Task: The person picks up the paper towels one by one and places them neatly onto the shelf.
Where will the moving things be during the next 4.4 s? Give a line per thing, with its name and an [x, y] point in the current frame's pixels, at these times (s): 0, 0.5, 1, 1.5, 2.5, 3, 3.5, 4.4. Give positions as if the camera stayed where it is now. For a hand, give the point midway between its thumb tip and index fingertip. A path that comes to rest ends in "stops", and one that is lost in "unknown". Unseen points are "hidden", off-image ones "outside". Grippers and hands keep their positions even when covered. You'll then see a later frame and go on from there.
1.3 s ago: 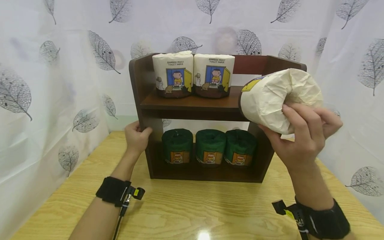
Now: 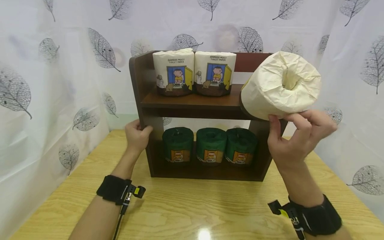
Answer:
cream-wrapped toilet paper roll with cartoon print: [280, 87] [268, 84] [263, 80] [257, 79] [257, 75] [255, 76] [252, 77] [256, 76]
right hand: [284, 116] [272, 107] [266, 109] [259, 110] [251, 108] [268, 66] [249, 39] [259, 59]

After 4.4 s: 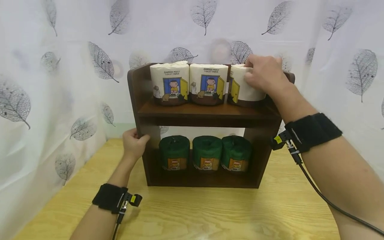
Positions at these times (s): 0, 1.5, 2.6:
left hand: [147, 135] [145, 144] [145, 145]
right hand: [249, 70] [239, 65] [250, 69]

